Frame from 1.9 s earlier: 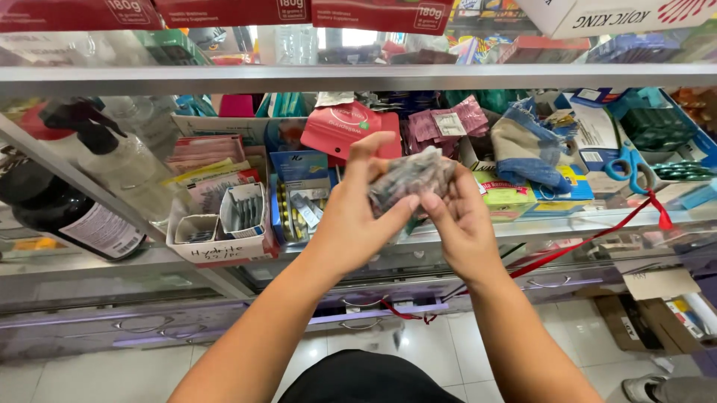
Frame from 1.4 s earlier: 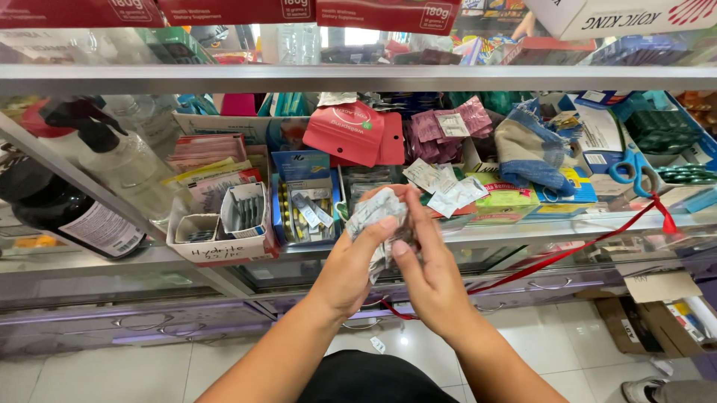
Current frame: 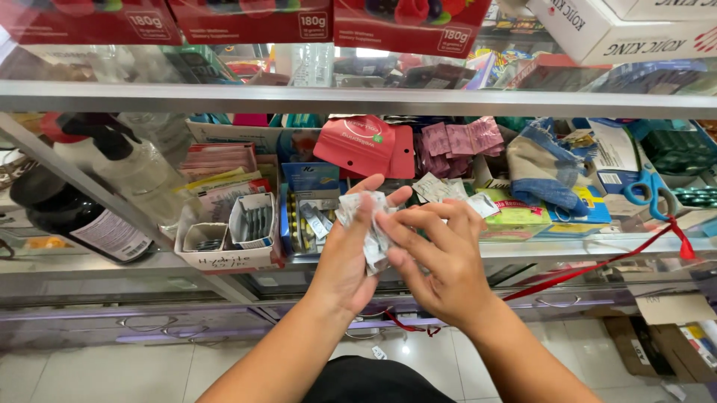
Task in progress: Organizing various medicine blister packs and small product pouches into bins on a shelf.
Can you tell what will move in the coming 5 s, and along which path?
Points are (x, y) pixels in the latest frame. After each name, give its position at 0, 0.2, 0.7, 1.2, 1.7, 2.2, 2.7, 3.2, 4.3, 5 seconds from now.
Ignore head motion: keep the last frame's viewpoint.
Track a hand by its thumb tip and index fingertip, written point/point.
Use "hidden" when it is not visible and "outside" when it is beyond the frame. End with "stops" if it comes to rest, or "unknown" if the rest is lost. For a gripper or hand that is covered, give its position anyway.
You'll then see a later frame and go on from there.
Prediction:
bunch of silver blister packs: (367, 227) (359, 229) (346, 227) (374, 222) (367, 223) (397, 224) (401, 215) (407, 225) (387, 220) (390, 207)
silver foil blister pack: (345, 115) (345, 115) (337, 111) (382, 219) hidden hidden hidden hidden hidden hidden
left hand: (363, 200)/(378, 179) (371, 212)/(362, 179) (356, 209)/(352, 176) (350, 190)/(376, 177) (381, 234)/(392, 195) (383, 240)/(416, 210) (422, 221)/(399, 176) (395, 219)/(396, 162) (402, 231)/(409, 207) (400, 224)/(398, 203)
right hand: (392, 251)/(388, 224) (416, 173)/(410, 161) (358, 101)/(357, 94) (402, 215)/(398, 184) (435, 141)/(427, 119) (400, 105)/(401, 105) (419, 224)/(426, 208) (393, 276)/(417, 226) (406, 237)/(419, 199) (452, 229)/(476, 223)

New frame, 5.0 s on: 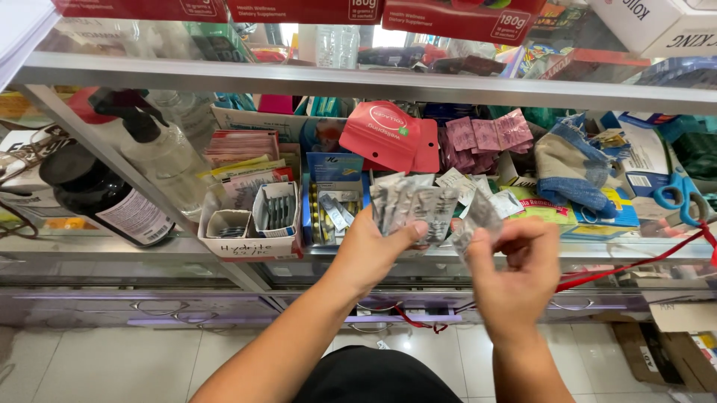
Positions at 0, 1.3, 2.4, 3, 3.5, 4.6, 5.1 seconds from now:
bunch of silver blister packs: (412, 208) (394, 249) (398, 245) (399, 246) (391, 238) (397, 250) (397, 244)
left hand: (423, 227)/(421, 205) (393, 262)/(396, 230) (396, 262)/(401, 238) (397, 262)/(394, 238) (406, 255)/(398, 229) (407, 263)/(406, 242) (412, 259)/(409, 235)
right hand: (478, 235)/(504, 229) (442, 231)/(445, 219) (428, 242)/(428, 209) (438, 257)/(431, 217) (454, 240)/(460, 231) (439, 249)/(432, 222) (433, 246)/(440, 239)

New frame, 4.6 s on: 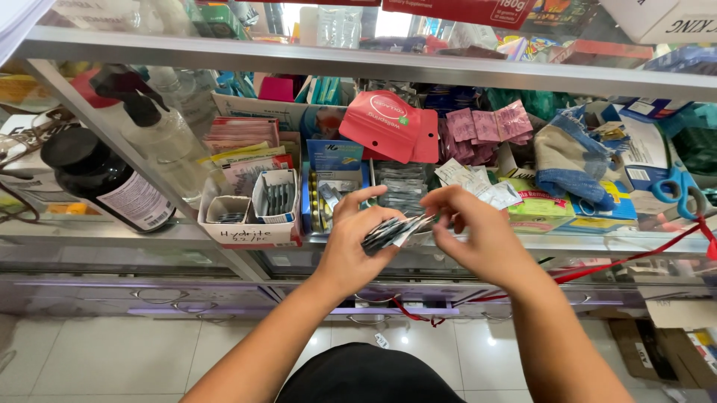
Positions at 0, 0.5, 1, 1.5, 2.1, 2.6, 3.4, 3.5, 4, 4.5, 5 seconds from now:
bunch of silver blister packs: (392, 231) (392, 225) (377, 219) (382, 232) (377, 233) (386, 227) (411, 231) (414, 239) (399, 238) (348, 240) (370, 247)
left hand: (402, 244)/(402, 223) (407, 239)/(404, 216) (394, 229)/(388, 208) (400, 241)/(391, 223) (395, 242)/(383, 220) (403, 239)/(398, 220) (412, 247)/(415, 213) (401, 259)/(413, 214) (399, 248)/(395, 216) (360, 237)/(358, 216) (381, 250)/(382, 232)
right hand: (435, 230)/(427, 203) (428, 227)/(435, 220) (455, 233)/(456, 224) (422, 230)/(404, 210) (412, 231)/(388, 202) (415, 243)/(421, 216) (421, 243)/(438, 210) (426, 239)/(434, 218) (422, 250)/(424, 234) (426, 222)/(423, 204) (412, 229)/(407, 208)

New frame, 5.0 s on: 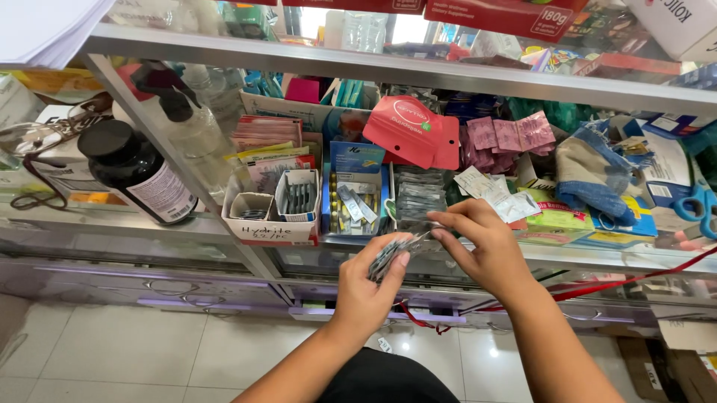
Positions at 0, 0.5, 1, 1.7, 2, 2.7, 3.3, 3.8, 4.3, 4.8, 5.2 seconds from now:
bunch of silver blister packs: (394, 252) (404, 250) (435, 236) (436, 237) (434, 231) (461, 254) (469, 250) (484, 241) (478, 254) (463, 255) (462, 251)
left hand: (406, 255)/(407, 238) (413, 258)/(413, 241) (424, 258)/(425, 227) (432, 250)/(434, 228) (427, 247)/(435, 221) (433, 257)/(445, 221) (462, 274)/(456, 212) (432, 230)/(448, 221) (471, 276)/(458, 205) (440, 255)/(456, 245) (432, 255)/(429, 238)
right hand: (436, 236)/(432, 215) (440, 237)/(433, 221) (452, 238)/(435, 208) (457, 247)/(471, 231) (472, 245)/(478, 222) (475, 243)/(462, 227) (475, 245)/(475, 222) (498, 250)/(513, 228) (474, 261)/(479, 233) (471, 255)/(473, 234) (491, 244)/(492, 226)

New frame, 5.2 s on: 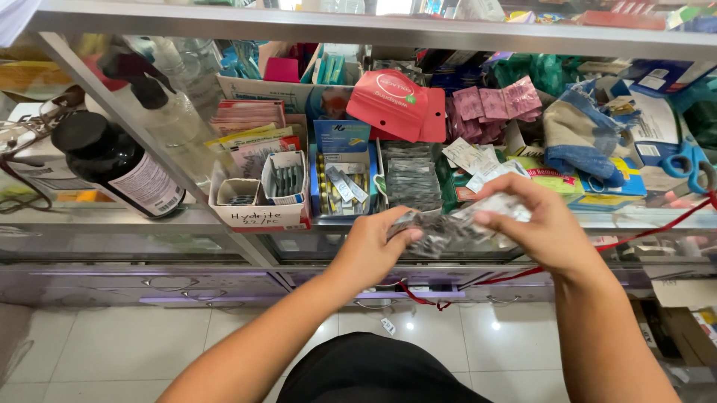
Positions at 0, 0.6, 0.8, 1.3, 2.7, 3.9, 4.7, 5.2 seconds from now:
bunch of silver blister packs: (450, 228) (461, 251) (451, 237) (407, 216) (464, 240) (456, 251) (448, 268) (435, 267)
left hand: (420, 234)/(417, 217) (427, 261)/(442, 225) (414, 263)/(432, 231) (387, 247)/(402, 231) (403, 234)/(414, 222) (417, 247)/(422, 239) (439, 251)/(443, 259) (435, 248)/(448, 256)
right hand: (478, 219)/(479, 201) (463, 236)/(457, 231) (473, 229)/(470, 223) (446, 199)/(444, 188) (463, 236)/(458, 219) (473, 253)/(477, 240) (441, 269)/(441, 235) (440, 265)/(440, 228)

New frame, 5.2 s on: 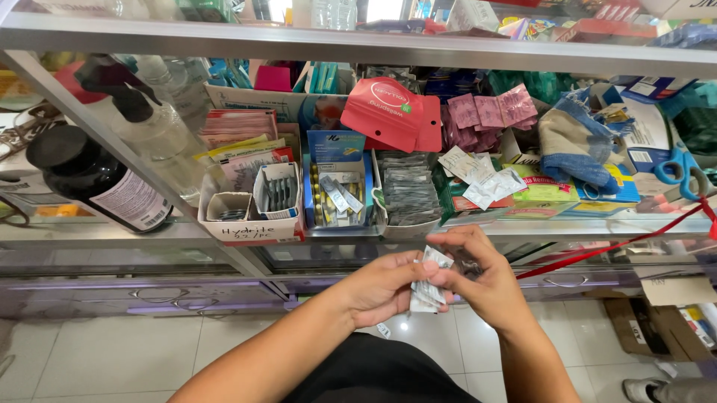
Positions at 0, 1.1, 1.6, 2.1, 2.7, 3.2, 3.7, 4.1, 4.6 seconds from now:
bunch of silver blister packs: (429, 281) (426, 253) (435, 252) (441, 258) (446, 262) (428, 267) (426, 263) (426, 244) (430, 261)
left hand: (429, 262)/(442, 269) (427, 245)/(423, 248) (436, 253)/(424, 238) (434, 256)/(437, 238) (433, 255)/(446, 244) (425, 243)/(444, 238) (448, 260)/(460, 234) (428, 240)/(422, 214) (430, 250)/(432, 247)
right hand: (434, 278)/(433, 241) (438, 243)/(445, 235) (453, 252)/(458, 241) (470, 256)/(469, 248) (469, 250)/(462, 232) (426, 298)/(431, 248) (431, 284)/(415, 217) (424, 265)/(427, 206) (397, 279)/(412, 213)

